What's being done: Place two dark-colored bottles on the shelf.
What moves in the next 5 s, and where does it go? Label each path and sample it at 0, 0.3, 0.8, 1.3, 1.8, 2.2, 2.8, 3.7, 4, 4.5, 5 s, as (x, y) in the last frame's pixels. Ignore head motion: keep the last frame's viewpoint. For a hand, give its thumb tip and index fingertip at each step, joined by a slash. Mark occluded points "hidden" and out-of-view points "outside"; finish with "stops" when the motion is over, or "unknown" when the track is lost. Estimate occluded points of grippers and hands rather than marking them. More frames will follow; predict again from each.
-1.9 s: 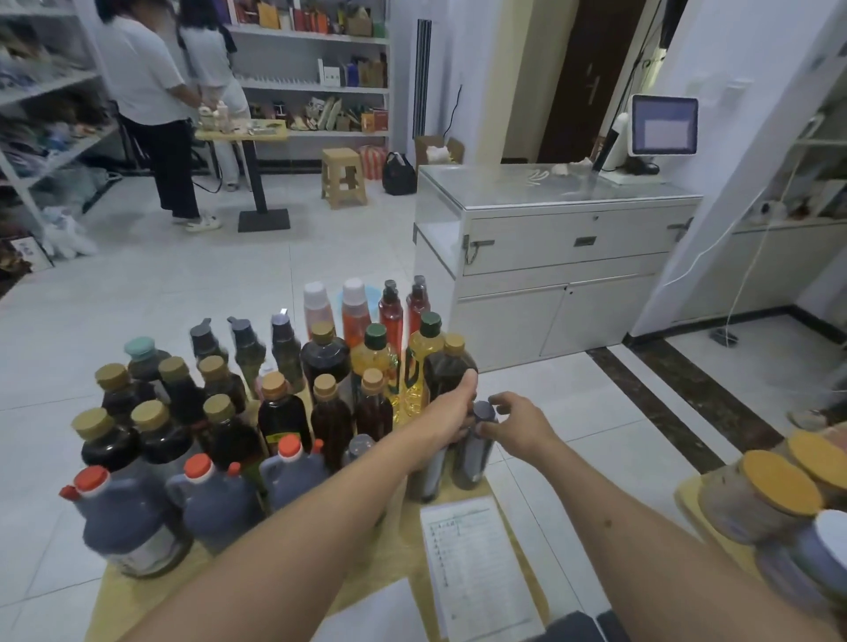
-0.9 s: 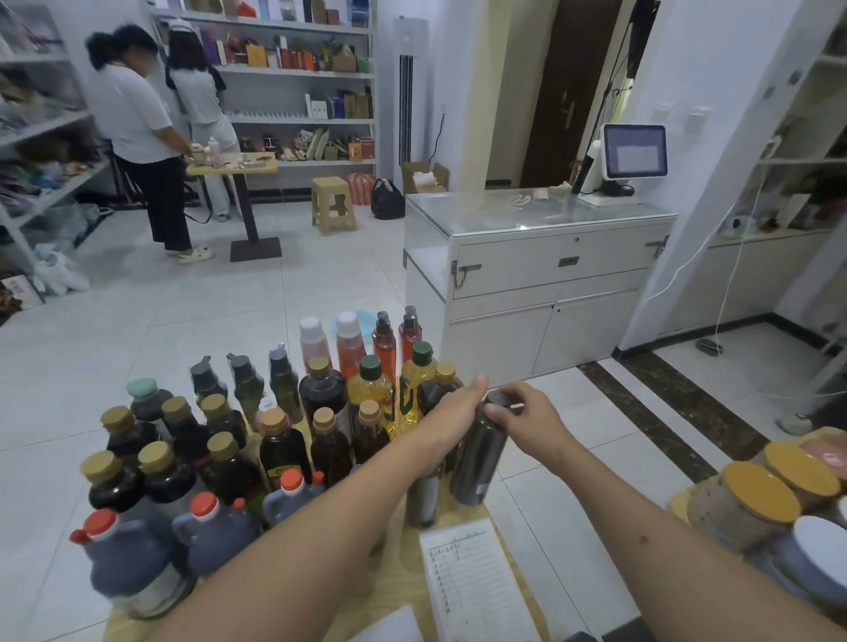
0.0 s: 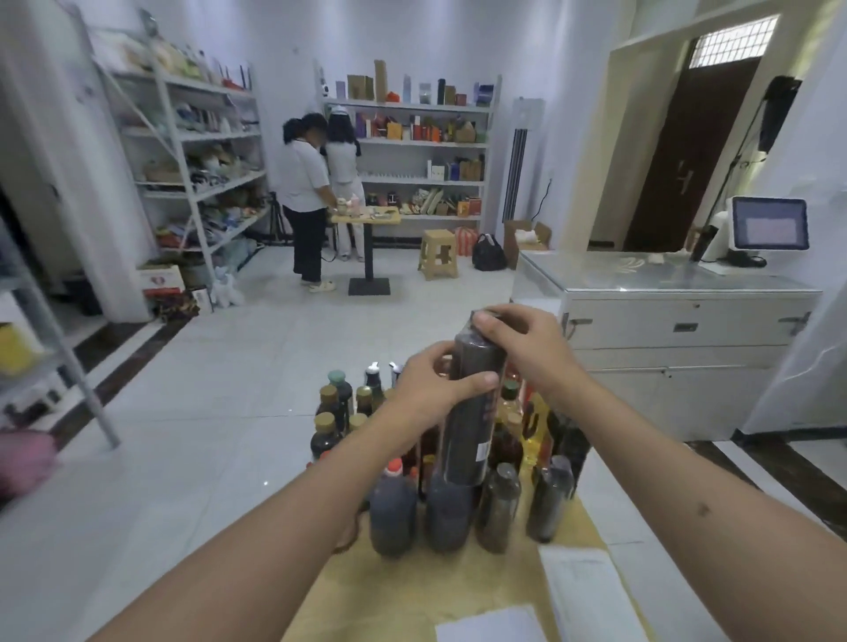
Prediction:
dark bottle with black and gold label: (471, 404) (298, 399) outside outside hidden hidden hidden hidden hidden hidden hidden
left hand: (495, 374)/(475, 349) (322, 363)/(308, 338) outside outside unknown
right hand: (478, 316)/(473, 314) (293, 305)/(297, 300) outside outside unknown

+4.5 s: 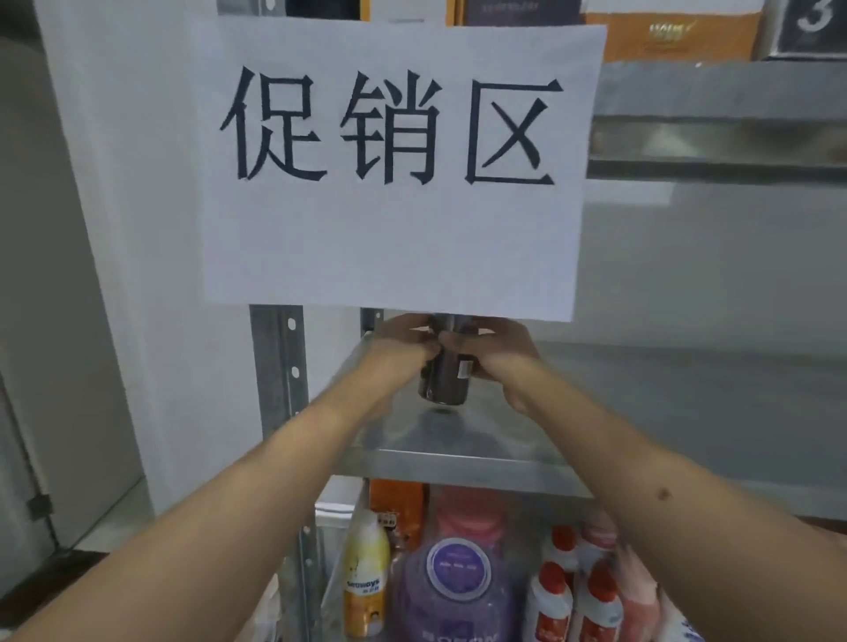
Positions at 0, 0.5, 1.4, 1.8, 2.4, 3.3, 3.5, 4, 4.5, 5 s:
dark bottle with black and gold label: (450, 355) (416, 343) (417, 341) (418, 339) (418, 339) hidden hidden hidden hidden hidden
left hand: (435, 348)/(445, 328) (390, 335)/(412, 318) (401, 323)/(397, 322) (390, 351)/(390, 347) (525, 481)/(539, 481) unknown
right hand: (439, 340)/(450, 325) (404, 343)/(418, 326) (404, 348)/(439, 325) (415, 384)/(453, 352) (605, 517)/(603, 496) unknown

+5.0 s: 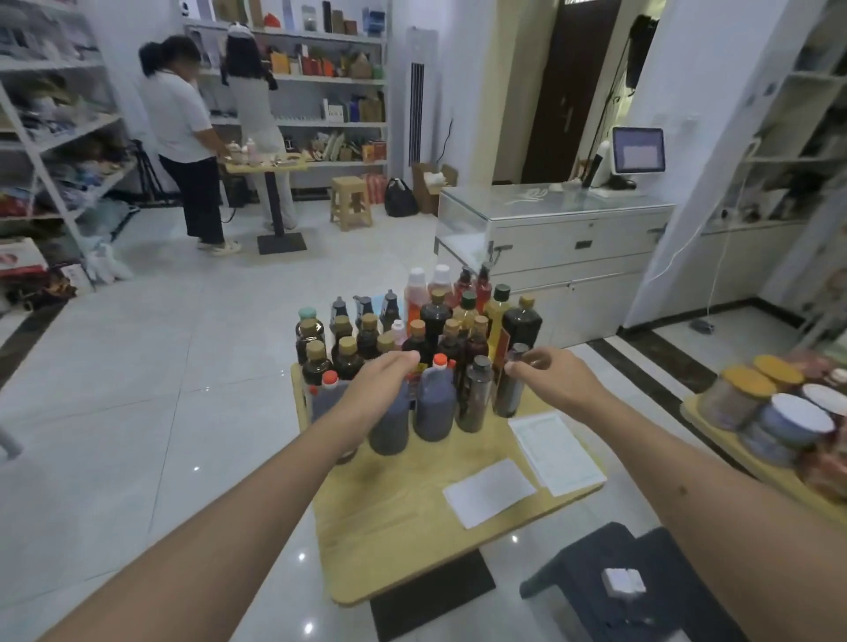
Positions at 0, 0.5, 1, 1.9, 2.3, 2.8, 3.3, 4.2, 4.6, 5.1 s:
dark bottle with black and gold label: (511, 381) (511, 381) (511, 381) (527, 358) (538, 293) (498, 255) (244, 288) outside hidden hidden
left hand: (415, 350)/(418, 356) (498, 332)/(492, 339) (505, 319)/(503, 337) (519, 298)/(514, 316) (529, 283)/(519, 284) (513, 236)/(476, 228) (251, 258)/(202, 239) unknown
right hand: (505, 364)/(519, 360) (540, 348)/(545, 341) (523, 358)/(525, 340) (522, 337)/(512, 324) (533, 253)/(525, 243) (488, 195)/(468, 188) (220, 249)/(215, 226) outside unknown

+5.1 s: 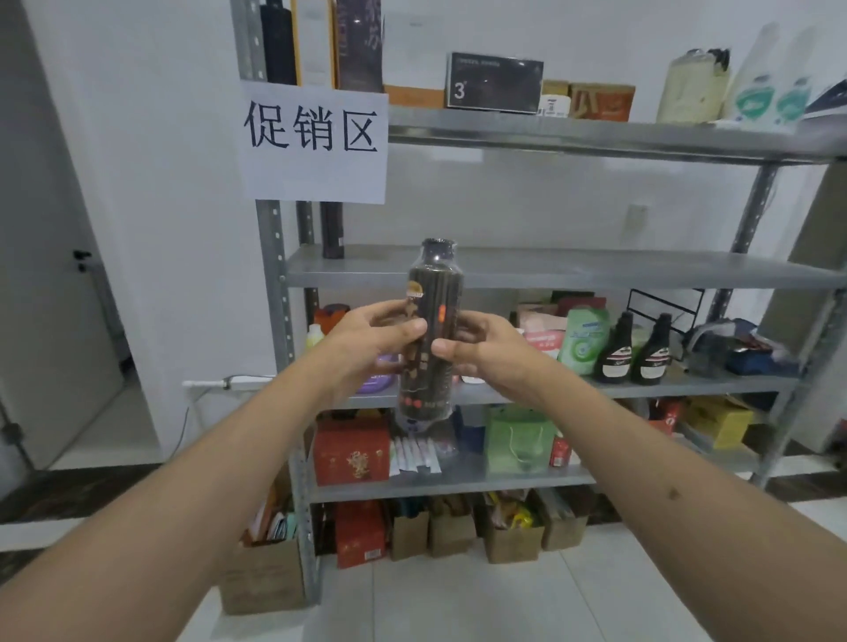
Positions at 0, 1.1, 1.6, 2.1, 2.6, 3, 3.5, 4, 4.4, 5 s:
dark bottle with black and gold label: (429, 332) (411, 219) (388, 218) (370, 236) (369, 238) (369, 235) stops
left hand: (427, 328)/(424, 308) (390, 228)/(399, 213) (371, 233)/(383, 218) (357, 229)/(366, 222) (361, 231)/(365, 220) (360, 228)/(354, 224) (365, 234)/(369, 233) (418, 259)/(419, 258) (468, 280)/(471, 277) (633, 384)/(639, 378)
right hand: (432, 351)/(431, 326) (401, 235)/(416, 218) (382, 232)/(389, 217) (365, 233)/(370, 224) (369, 240)/(375, 232) (364, 239)/(385, 226) (379, 239)/(389, 235) (432, 261)/(440, 261) (487, 282)/(497, 282) (657, 404)/(684, 396)

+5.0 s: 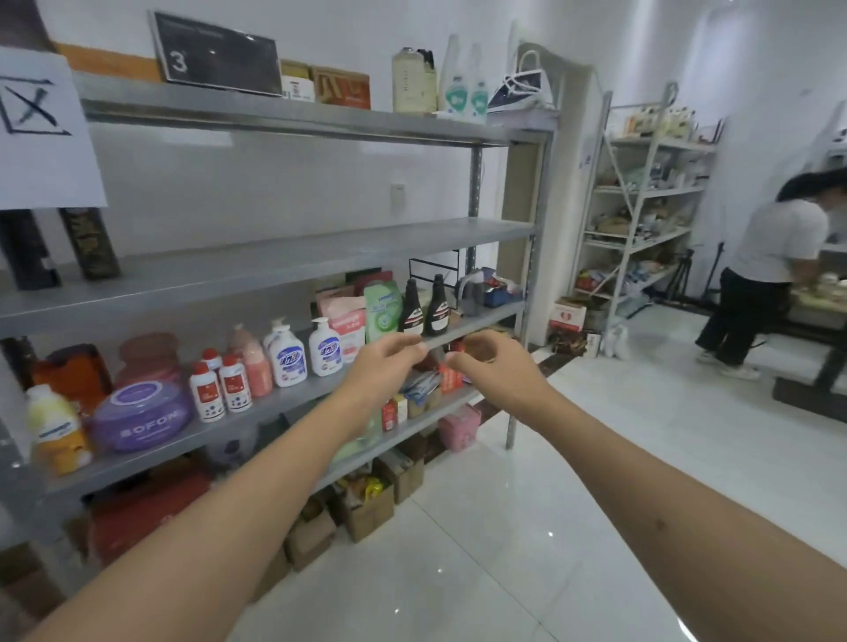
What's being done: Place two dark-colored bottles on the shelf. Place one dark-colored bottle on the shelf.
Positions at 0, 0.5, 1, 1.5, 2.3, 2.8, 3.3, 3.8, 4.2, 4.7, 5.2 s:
left hand: (423, 343)/(426, 336) (770, 475)/(750, 456) outside unknown
right hand: (442, 353)/(458, 339) (799, 495)/(798, 474) outside unknown

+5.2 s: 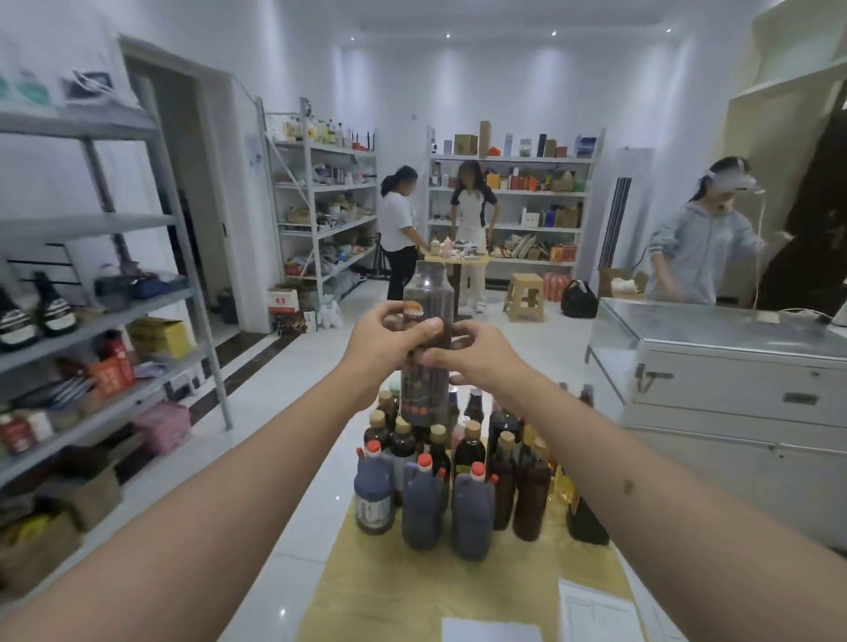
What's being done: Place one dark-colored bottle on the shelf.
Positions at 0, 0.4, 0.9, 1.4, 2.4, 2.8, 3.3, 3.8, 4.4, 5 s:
dark bottle with black and gold label: (426, 347) (255, 350) outside outside outside outside outside outside outside outside
left hand: (436, 320)/(418, 307) (249, 320)/(228, 309) outside outside outside outside outside outside outside outside
right hand: (415, 355)/(432, 334) (229, 363)/(244, 340) outside outside outside outside outside outside outside outside

